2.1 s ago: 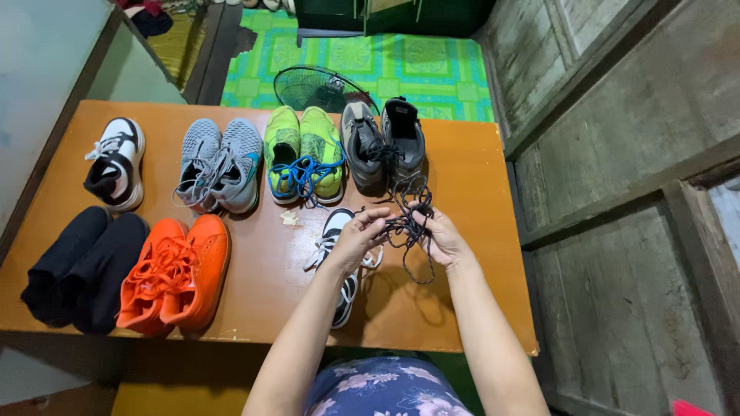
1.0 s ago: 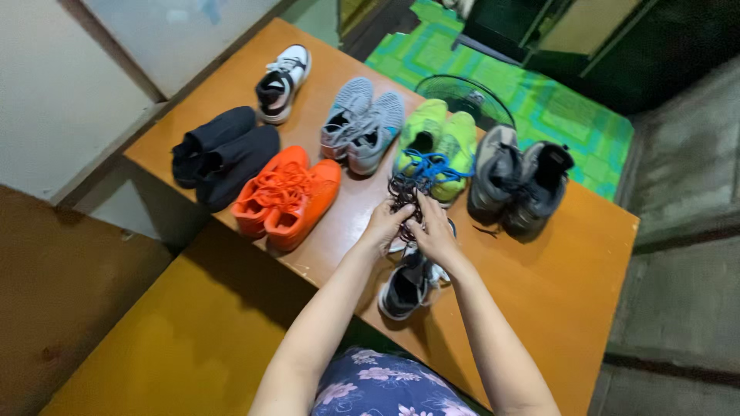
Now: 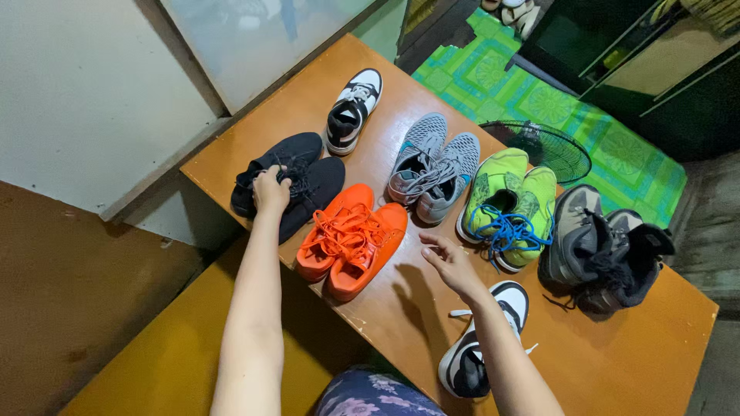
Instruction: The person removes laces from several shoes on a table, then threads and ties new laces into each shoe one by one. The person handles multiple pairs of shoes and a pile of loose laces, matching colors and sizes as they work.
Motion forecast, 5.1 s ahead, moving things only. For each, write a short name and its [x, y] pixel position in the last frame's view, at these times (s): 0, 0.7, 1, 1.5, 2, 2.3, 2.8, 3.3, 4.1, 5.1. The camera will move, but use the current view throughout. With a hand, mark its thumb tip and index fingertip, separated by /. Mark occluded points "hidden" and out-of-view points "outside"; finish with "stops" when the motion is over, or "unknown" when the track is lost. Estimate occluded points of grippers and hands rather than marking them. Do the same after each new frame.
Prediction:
dark speckled lace bundle: [294, 180] [300, 178] [340, 161] [569, 302] [687, 348] [734, 362] outside [615, 261] [612, 279] [612, 279]
black lace bundle: [606, 267] [606, 267] [606, 267] [606, 267] [596, 278] [598, 279] [572, 250] [504, 217] [414, 189] [294, 185]
left hand: [288, 182]/[283, 168] [299, 185]/[291, 175] [336, 168]/[329, 161] [582, 297]/[575, 286] [601, 287]/[615, 265] [604, 284]/[620, 271] [572, 248]/[572, 241] [498, 225]/[495, 217] [400, 200]/[397, 193] [280, 199]/[279, 181]
right hand: [424, 252]/[421, 237] [427, 251]/[424, 238] [443, 252]/[440, 239] [554, 305]/[569, 285] [675, 351]/[675, 343] [730, 363]/[732, 356] outside [616, 272]/[627, 263] [492, 233]/[493, 217] [318, 197]/[310, 180]

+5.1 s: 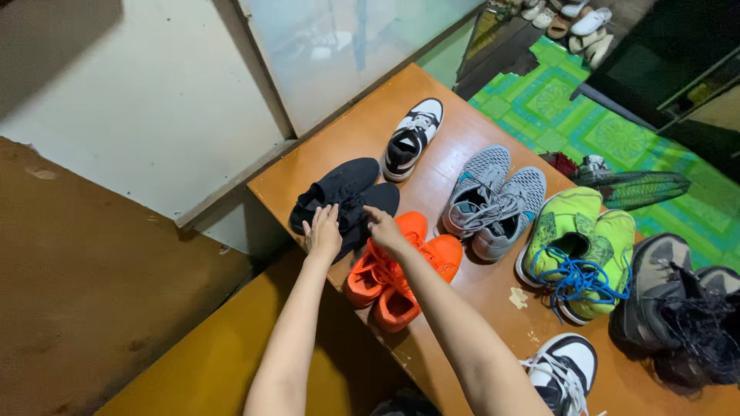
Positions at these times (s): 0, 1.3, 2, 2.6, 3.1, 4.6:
black lace bundle: [348, 209] [373, 236] stops
black and white sneaker: [560, 384] [539, 401] [544, 404] [558, 408] [569, 415] [541, 373]
white shoelace: [555, 377] [555, 392] outside outside outside outside
left hand: [335, 223]/[335, 205] [535, 409]/[556, 372] [532, 399]/[544, 387] [547, 388]/[567, 390] [572, 412]/[579, 408] [568, 366]/[556, 375]
right hand: [371, 223]/[365, 205] outside outside outside outside outside/[639, 404]

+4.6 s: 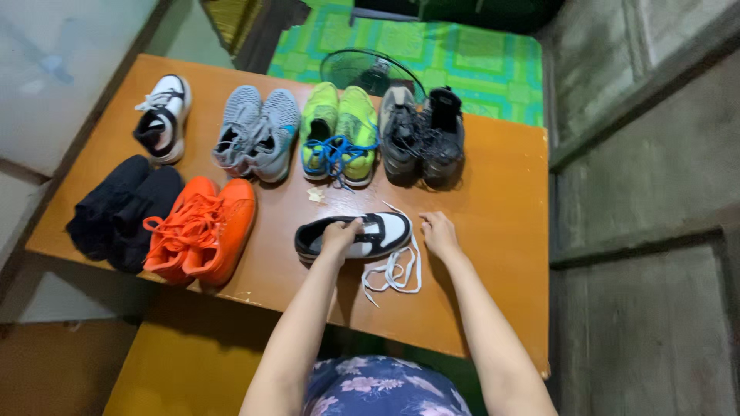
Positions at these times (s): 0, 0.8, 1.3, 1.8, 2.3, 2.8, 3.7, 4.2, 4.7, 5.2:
white shoelace: [393, 269] [395, 282] [389, 287] [385, 285] [385, 287] [379, 289] [384, 286] [391, 279] [386, 281] [383, 283]
left hand: [359, 218]/[360, 230] [367, 229]/[368, 235] [366, 242]/[364, 245] [367, 236]/[368, 237] [360, 238]/[364, 238] [359, 242]/[365, 238] [367, 246]/[372, 243] [370, 249]/[372, 243] stops
right hand: [424, 221]/[422, 214] [431, 223]/[434, 219] [398, 239]/[399, 237] [391, 241]/[395, 238] [390, 236]/[388, 231] [378, 237]/[378, 233] [381, 235]/[382, 233] [402, 230]/[396, 226] [398, 250]/[382, 234] [383, 250]/[376, 234]

